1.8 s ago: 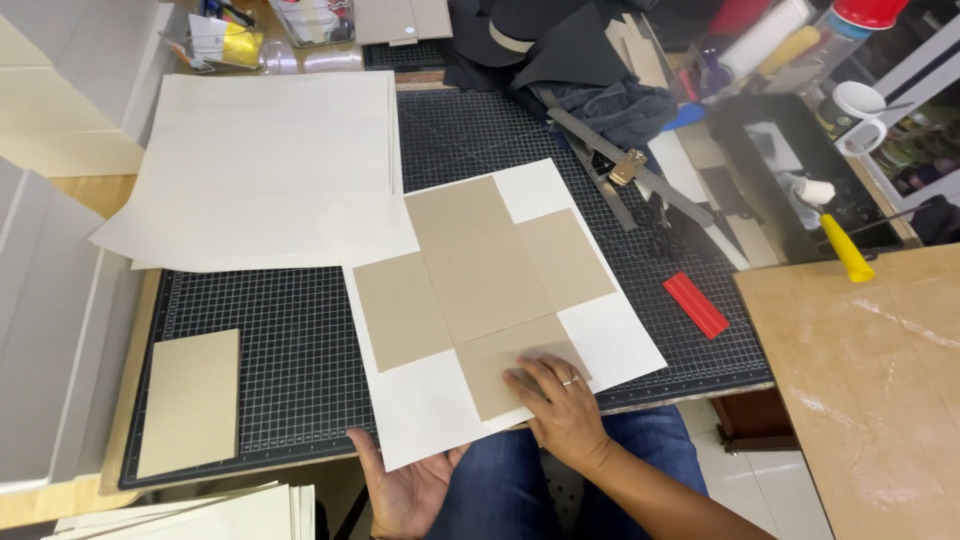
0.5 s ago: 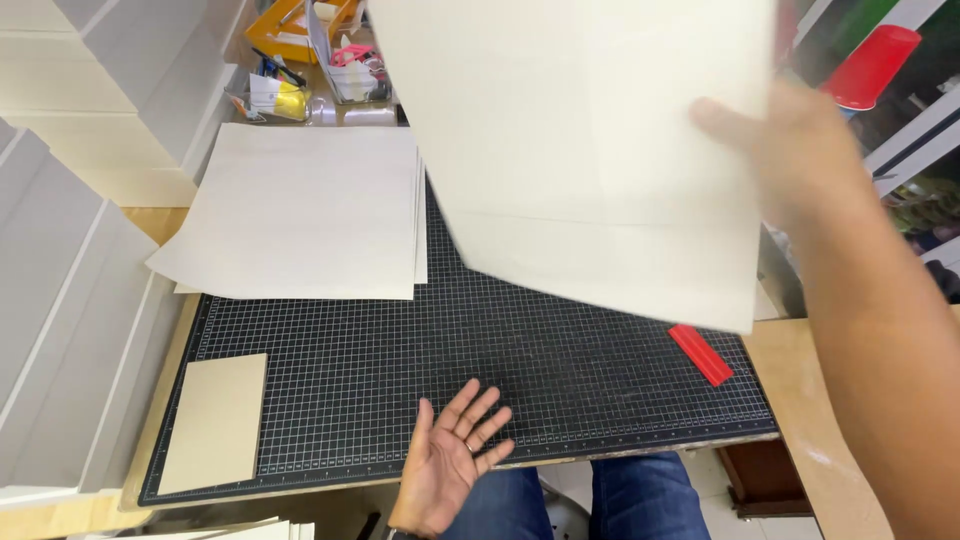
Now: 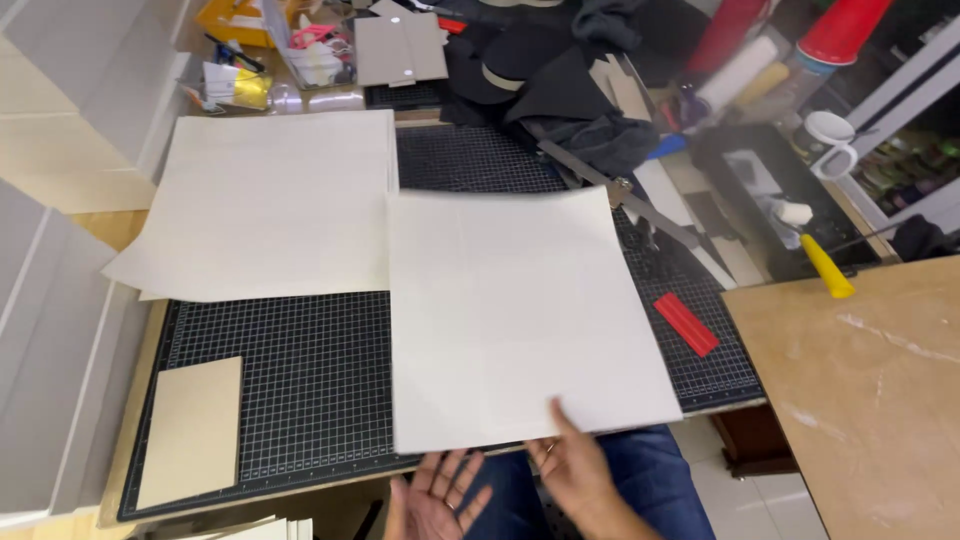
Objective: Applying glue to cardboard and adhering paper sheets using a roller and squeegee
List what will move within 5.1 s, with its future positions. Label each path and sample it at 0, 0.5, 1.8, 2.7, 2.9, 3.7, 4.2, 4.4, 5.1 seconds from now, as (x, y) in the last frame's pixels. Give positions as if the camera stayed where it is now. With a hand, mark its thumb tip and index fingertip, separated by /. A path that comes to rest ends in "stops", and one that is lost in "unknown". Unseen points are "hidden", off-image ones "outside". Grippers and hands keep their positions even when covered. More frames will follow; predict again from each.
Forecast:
white paper sheet with glued cardboard cross: (518, 315) (506, 320) (496, 309) stops
red plastic squeegee: (686, 324) (686, 324) (540, 359) (530, 368) (535, 360) (497, 369) (474, 374) (469, 341) (467, 349)
left hand: (399, 475)/(445, 439) (491, 433)/(487, 434) (465, 325)/(452, 291) (465, 323)/(453, 290) (465, 324)/(453, 291) (450, 325)/(447, 293) stops
right hand: (555, 400)/(552, 392) (580, 489)/(585, 493) (551, 364)/(543, 355) (546, 366)/(539, 361) (550, 372)/(545, 368) (517, 379)/(509, 372) (492, 379)/(489, 375) (490, 357)/(485, 351) (486, 365)/(483, 361)

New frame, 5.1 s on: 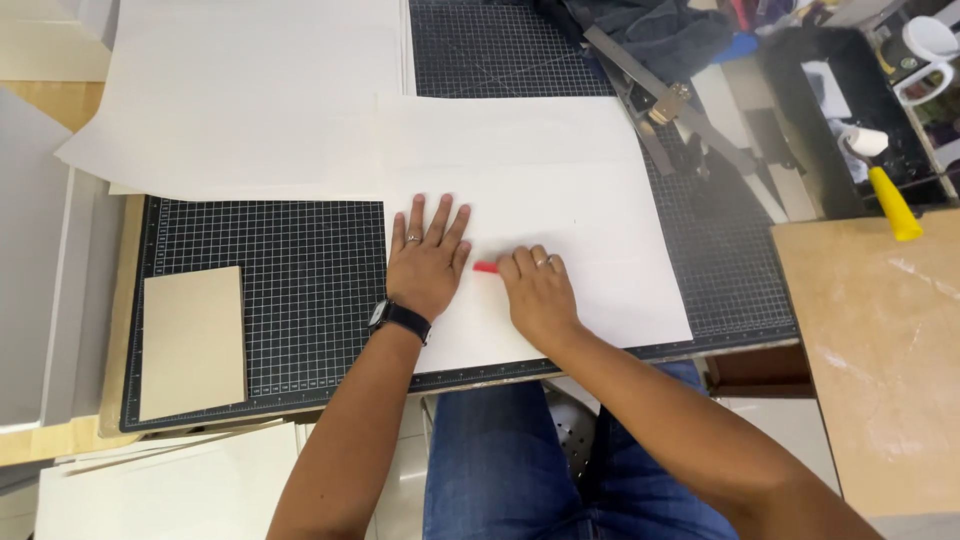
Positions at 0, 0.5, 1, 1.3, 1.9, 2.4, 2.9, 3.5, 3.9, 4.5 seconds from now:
red plastic squeegee: (492, 267) (524, 342) (593, 328) (570, 235) (569, 294) (561, 253) (535, 95) (491, 157) (472, 158) (523, 150)
left hand: (466, 241)/(465, 206) (473, 254)/(469, 218) (534, 275)/(527, 236) (545, 284)/(538, 243) (548, 285)/(533, 241) (528, 202)/(510, 166) (536, 200)/(532, 162) (549, 212)/(545, 178) (548, 214)/(549, 191) (551, 212)/(529, 168)
right hand: (511, 284)/(505, 280) (539, 353)/(537, 345) (610, 326)/(608, 324) (583, 242)/(583, 242) (584, 292)/(582, 289) (578, 246)/(574, 245) (558, 110)/(543, 99) (519, 156)/(490, 143) (504, 154)/(480, 140) (557, 144)/(529, 137)

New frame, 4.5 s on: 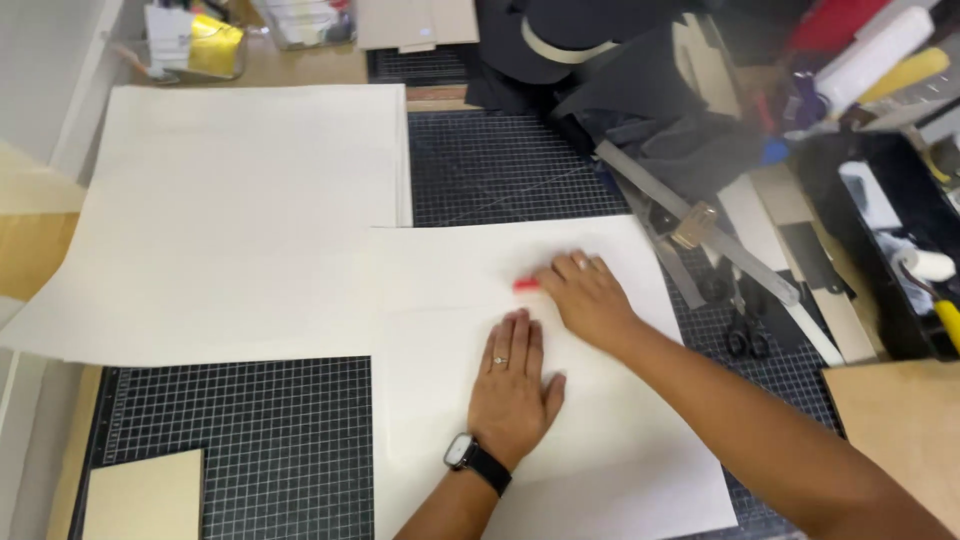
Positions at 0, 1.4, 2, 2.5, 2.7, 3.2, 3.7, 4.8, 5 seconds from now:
red plastic squeegee: (531, 283) (547, 221) (469, 221) (556, 289) (550, 220) (568, 201) (577, 208) (550, 208) (502, 278)
left hand: (564, 372)/(538, 319) (558, 344)/(541, 301) (557, 345)/(539, 304) (557, 346)/(541, 300) (558, 346)/(540, 298) (564, 346)/(544, 295) (565, 345)/(545, 295) (559, 356)/(539, 304) (558, 358)/(535, 306)
right hand: (568, 278)/(537, 268) (575, 222)/(557, 214) (486, 226)/(478, 219) (573, 282)/(567, 278) (569, 231)/(565, 226) (571, 217)/(581, 210) (572, 224)/(589, 230) (572, 215)/(558, 203) (523, 280)/(503, 265)

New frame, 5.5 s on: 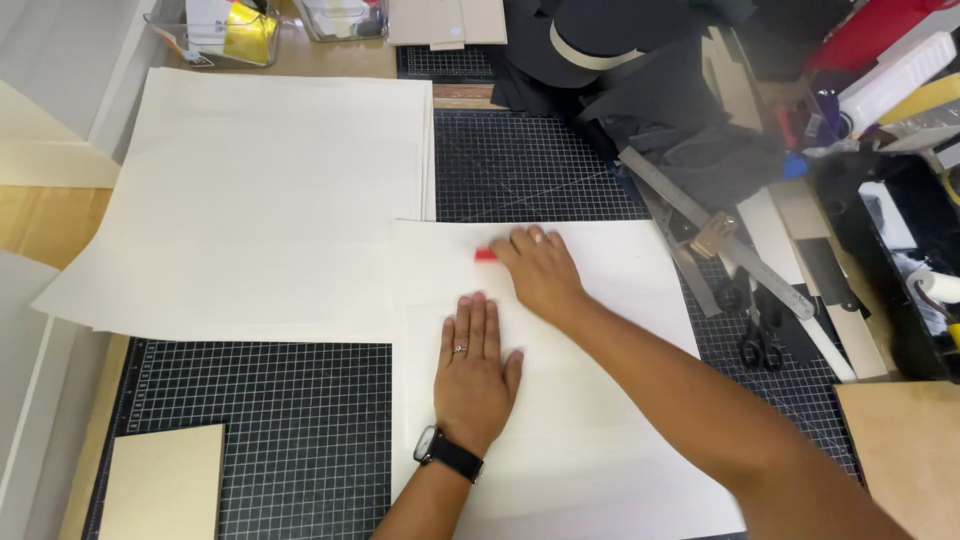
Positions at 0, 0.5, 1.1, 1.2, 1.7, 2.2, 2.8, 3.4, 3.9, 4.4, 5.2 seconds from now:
red plastic squeegee: (489, 255) (479, 227) (493, 234) (492, 232) (491, 209) (497, 300) (518, 415) (502, 418) (504, 482) (612, 522) (639, 507)
left hand: (517, 351)/(489, 303) (493, 341)/(458, 295) (492, 341)/(456, 295) (491, 341)/(455, 295) (492, 341)/(456, 293) (489, 341)/(454, 293) (478, 335)/(455, 290) (478, 378)/(461, 330) (478, 390)/(462, 342) (476, 395)/(460, 346) (591, 471)/(574, 412)
right hand: (521, 258)/(496, 245) (500, 237)/(493, 229) (484, 248)/(502, 246) (485, 247)/(501, 245) (486, 225)/(501, 223) (510, 296)/(511, 294) (537, 415)/(523, 398) (524, 441)/(518, 433) (526, 508)/(518, 493) (637, 536)/(622, 521) (655, 513)/(653, 506)

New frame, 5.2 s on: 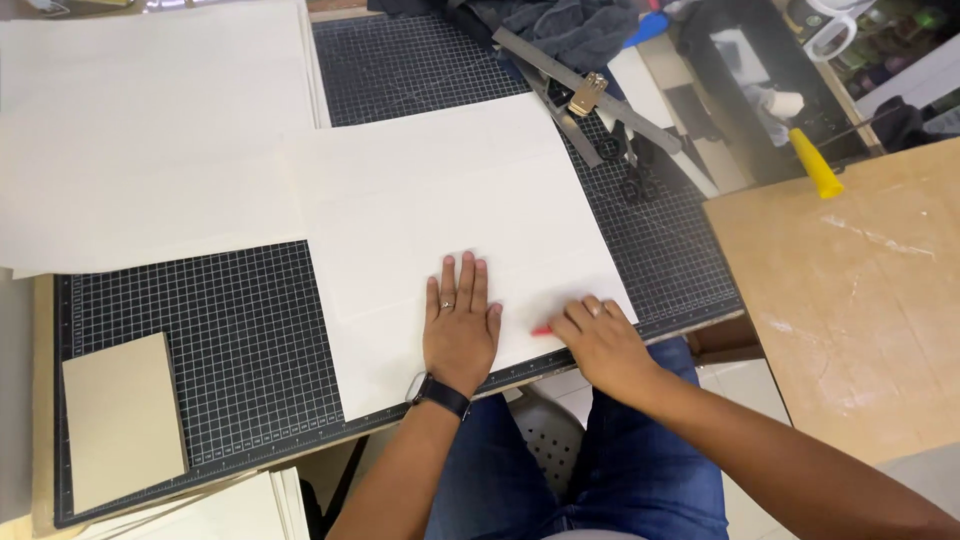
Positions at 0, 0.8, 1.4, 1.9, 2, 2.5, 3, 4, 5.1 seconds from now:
red plastic squeegee: (546, 330) (554, 289) (540, 295) (437, 315) (422, 315) (439, 296) (422, 313) (408, 252) (491, 206)
right hand: (558, 329)/(559, 328) (546, 294)/(565, 301) (535, 295)/(555, 303) (431, 321)/(453, 326) (417, 325)/(439, 331) (432, 312)/(460, 300) (416, 326)/(439, 313) (427, 249)/(419, 246) (501, 212)/(492, 197)

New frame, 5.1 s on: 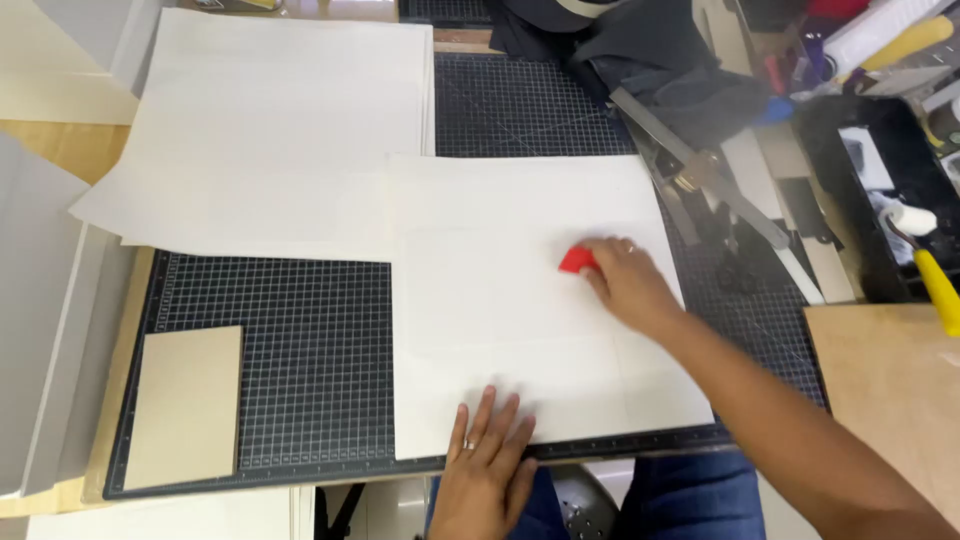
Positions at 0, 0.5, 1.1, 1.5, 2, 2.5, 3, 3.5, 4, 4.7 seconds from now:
white paper sheet with glued cardboard cross: (540, 295) (540, 295) (540, 295) (540, 295) (540, 295) (536, 296) (529, 384) (511, 372) stops
red plastic squeegee: (579, 260) (501, 207) (493, 237) (509, 247) (556, 137) (554, 189) (640, 344) (633, 405) (615, 298) (582, 298)
left hand: (533, 455)/(529, 412) (510, 331)/(497, 288) (510, 331)/(498, 288) (506, 330)/(496, 285) (507, 334)/(500, 287) (535, 505)/(536, 470) (428, 471)/(419, 444) (547, 379)/(538, 328) (594, 384)/(579, 334) (593, 382)/(578, 332)
right hand: (590, 268)/(582, 250) (515, 219)/(510, 211) (510, 237)/(503, 232) (535, 250)/(512, 241) (566, 144)/(567, 136) (559, 191)/(557, 174) (651, 352)/(650, 332) (648, 416)/(635, 405) (625, 306)/(626, 299) (592, 306)/(593, 300)

